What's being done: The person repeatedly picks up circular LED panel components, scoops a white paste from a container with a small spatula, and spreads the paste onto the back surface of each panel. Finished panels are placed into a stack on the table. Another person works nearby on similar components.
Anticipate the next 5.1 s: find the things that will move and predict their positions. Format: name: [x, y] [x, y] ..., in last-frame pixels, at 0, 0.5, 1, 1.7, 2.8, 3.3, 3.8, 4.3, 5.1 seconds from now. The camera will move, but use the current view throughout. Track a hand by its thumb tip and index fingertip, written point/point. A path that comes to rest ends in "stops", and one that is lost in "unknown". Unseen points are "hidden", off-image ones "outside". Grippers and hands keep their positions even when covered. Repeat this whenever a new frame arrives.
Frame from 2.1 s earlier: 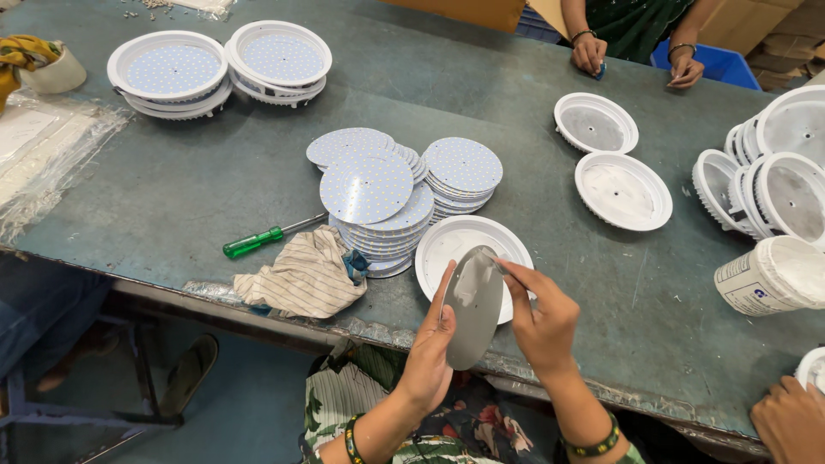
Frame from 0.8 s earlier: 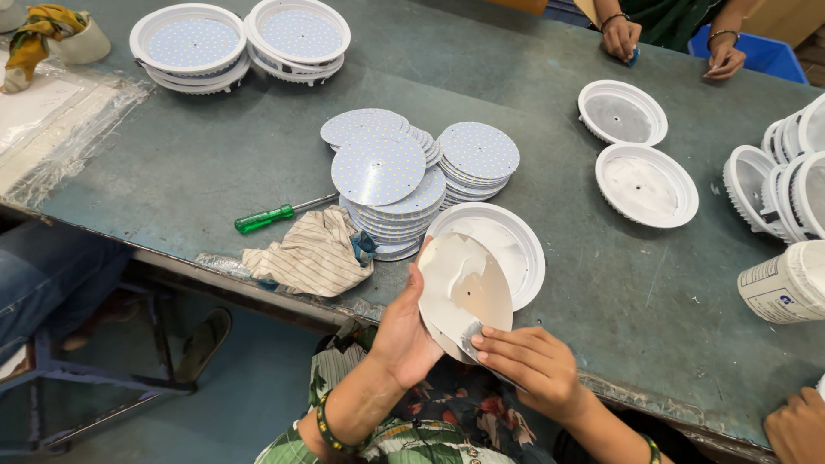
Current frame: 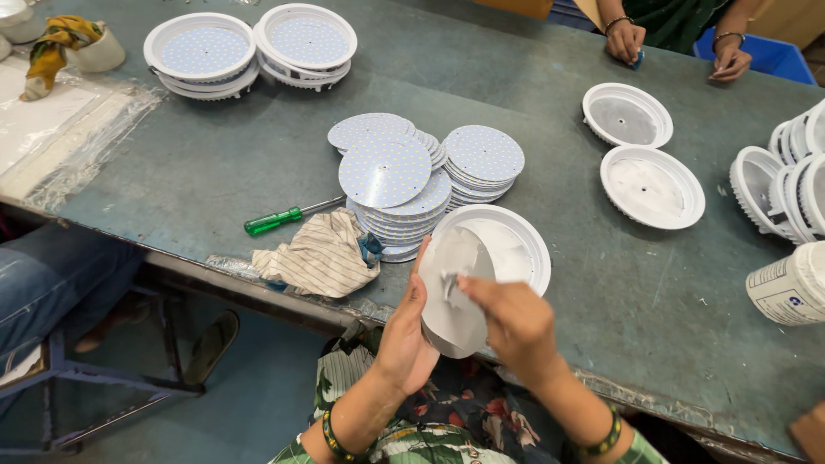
small metal spatula with dark handle: [454, 284] [500, 269] [493, 296] [477, 334] [479, 278] [473, 343] [595, 338] [618, 338] [612, 332]
round LED panel: [456, 291] [466, 298] [463, 296] [455, 283] [460, 289] [456, 275] [493, 255] [500, 268] [237, 164]
white round lamp housing: [491, 258] [491, 258] [491, 258] [491, 258] [491, 258] [491, 258] [491, 258] [503, 269] [235, 163]
left hand: [413, 275]/[430, 239] [418, 282]/[437, 249] [417, 280]/[458, 270] [411, 275]/[440, 257] [425, 281]/[444, 250] [412, 267]/[437, 247] [509, 289]/[526, 261] [486, 318]/[507, 307] [267, 192]/[254, 164]
right hand: [482, 297]/[467, 282] [524, 290]/[509, 274] [516, 316]/[503, 300] [493, 349]/[486, 333] [504, 295]/[490, 280] [493, 361]/[486, 344] [603, 342]/[604, 330] [633, 342]/[637, 334] [631, 336]/[630, 331]

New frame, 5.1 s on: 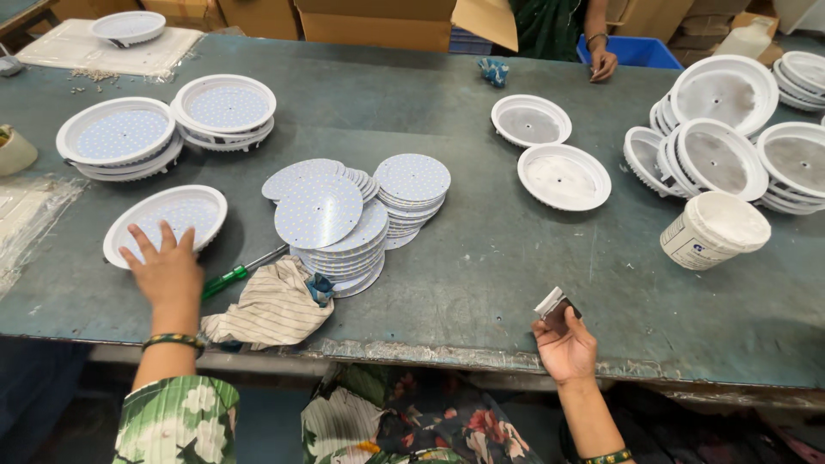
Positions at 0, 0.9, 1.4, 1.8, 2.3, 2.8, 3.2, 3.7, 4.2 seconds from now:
small metal spatula with dark handle: [557, 311] [748, 195] [737, 215] [735, 211] [765, 198] [593, 236] [478, 304] [477, 288] [473, 268]
round LED panel: [318, 210] [359, 233] [329, 296] [350, 286] [476, 307] [553, 284] [493, 287] [448, 304] [434, 298]
left hand: [205, 249]/[187, 224] [342, 264]/[345, 237] [308, 268]/[303, 256] [318, 250]/[313, 245] [428, 283]/[444, 280] [502, 265]/[535, 268] [446, 274]/[482, 272] [428, 299]/[450, 282] [419, 294]/[438, 271]
right hand: [573, 310]/[571, 306] [756, 201]/[756, 195] [730, 218]/[735, 210] [730, 204]/[733, 207] [772, 185]/[772, 180] [602, 246]/[594, 243] [498, 330]/[480, 312] [471, 291]/[469, 276] [468, 267]/[469, 253]

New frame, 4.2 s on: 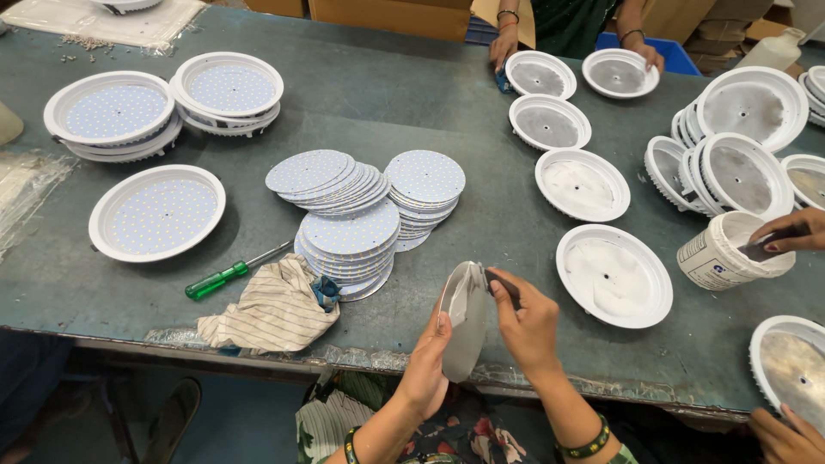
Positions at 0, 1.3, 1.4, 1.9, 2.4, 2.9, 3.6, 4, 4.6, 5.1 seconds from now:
small metal spatula with dark handle: [499, 285] [473, 287] [467, 289] [468, 303] [479, 322] [464, 352] [469, 305] [454, 356] [476, 308] [479, 324]
round LED panel: [464, 321] [464, 324] [458, 323] [443, 326] [443, 331] [449, 297] [452, 313] [447, 309] [437, 298] [444, 303]
left hand: [442, 311]/[459, 285] [423, 308]/[463, 299] [421, 308]/[457, 295] [400, 312]/[440, 300] [396, 313]/[434, 299] [415, 300]/[434, 279] [411, 305]/[437, 285] [410, 305]/[429, 280] [389, 298]/[419, 273] [399, 298]/[429, 277]
right hand: [494, 284]/[494, 268] [499, 299]/[489, 285] [493, 300]/[480, 286] [500, 315]/[486, 302] [503, 335]/[487, 327] [485, 372]/[477, 355] [493, 317]/[481, 307] [480, 367]/[467, 350] [496, 319]/[486, 307] [498, 335]/[484, 319]

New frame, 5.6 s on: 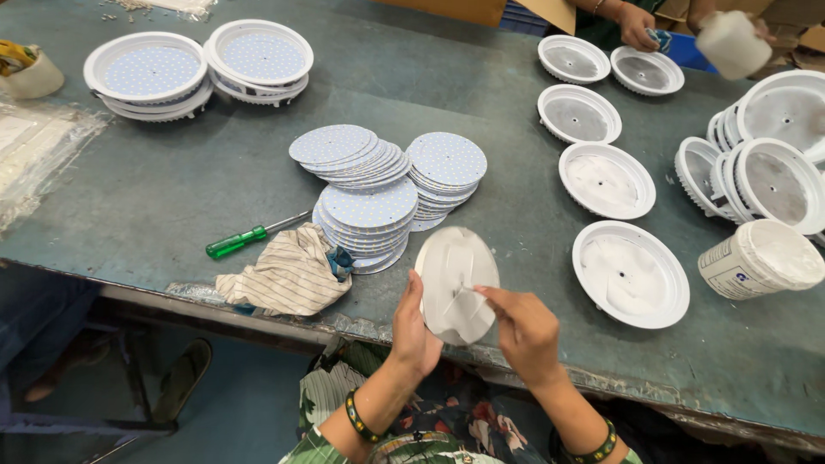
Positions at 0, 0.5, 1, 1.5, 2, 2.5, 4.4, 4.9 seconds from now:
small metal spatula with dark handle: [469, 291] [446, 334] [648, 367] [690, 393] [672, 364] [587, 330] [800, 241] [805, 220]
round LED panel: [458, 285] [442, 272] [584, 217] [641, 286] [537, 325] [201, 184] hidden [150, 163]
white round lamp housing: [629, 275] [629, 275] [629, 275] [639, 286] [536, 326] [199, 184] [160, 162] [160, 162]
left hand: [411, 274]/[442, 258] [403, 261]/[430, 245] [579, 203]/[592, 188] [623, 336]/[641, 314] [501, 362]/[508, 351] [208, 221]/[213, 217] [428, 291]/[433, 270] [365, 185]/[339, 139]
right hand: [496, 305]/[480, 290] [469, 350]/[459, 334] [655, 373]/[657, 363] [703, 400]/[707, 390] [693, 360]/[674, 345] [608, 335]/[602, 323] [796, 237]/[794, 236] unknown

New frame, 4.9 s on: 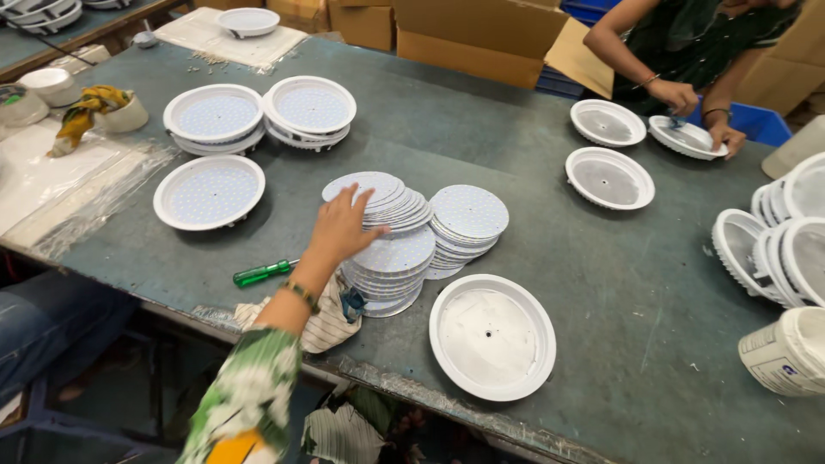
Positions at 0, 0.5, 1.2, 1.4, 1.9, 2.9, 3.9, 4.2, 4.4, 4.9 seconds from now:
small metal spatula with dark handle: outside outside [400, 309] [382, 346] [429, 313] [431, 324] [430, 320] [429, 325] [437, 349] [449, 361]
round LED panel: [360, 188] [367, 201] [413, 338] [408, 350] [413, 361] [411, 362] [412, 358] [415, 360] [414, 358] [415, 353]
left hand: [388, 230]/[369, 187] [370, 234]/[378, 220] [361, 317]/[389, 307] [355, 326]/[386, 316] [369, 347]/[396, 314] [368, 341]/[396, 311] [365, 337]/[396, 319] stops

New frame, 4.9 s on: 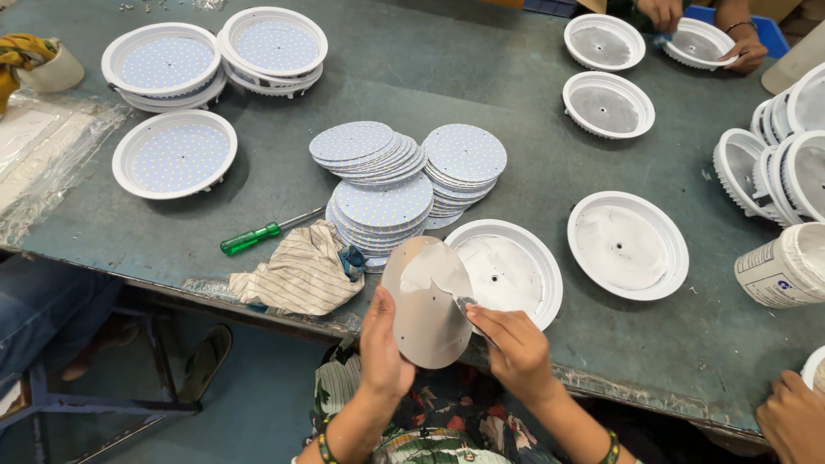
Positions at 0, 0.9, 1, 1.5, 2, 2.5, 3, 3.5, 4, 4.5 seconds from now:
small metal spatula with dark handle: [465, 307] [438, 290] [435, 307] [472, 283] [444, 345] [655, 249] outside [806, 242] outside outside
round LED panel: [428, 302] [423, 288] [420, 287] [424, 285] [419, 280] [473, 322] [451, 321] [440, 321] [468, 321] [499, 327]
left hand: [379, 289]/[407, 269] [381, 286]/[401, 258] [379, 289]/[395, 261] [378, 284]/[396, 257] [376, 281]/[388, 250] [422, 293]/[453, 287] [406, 302]/[428, 301] [396, 302]/[417, 299] [429, 304]/[448, 304] [458, 303]/[475, 297]
right hand: [488, 327]/[472, 310] [464, 306]/[449, 290] [459, 325]/[444, 308] [489, 301]/[480, 285] [472, 359]/[461, 341] [671, 269]/[663, 251] outside [814, 244]/[822, 237] outside outside

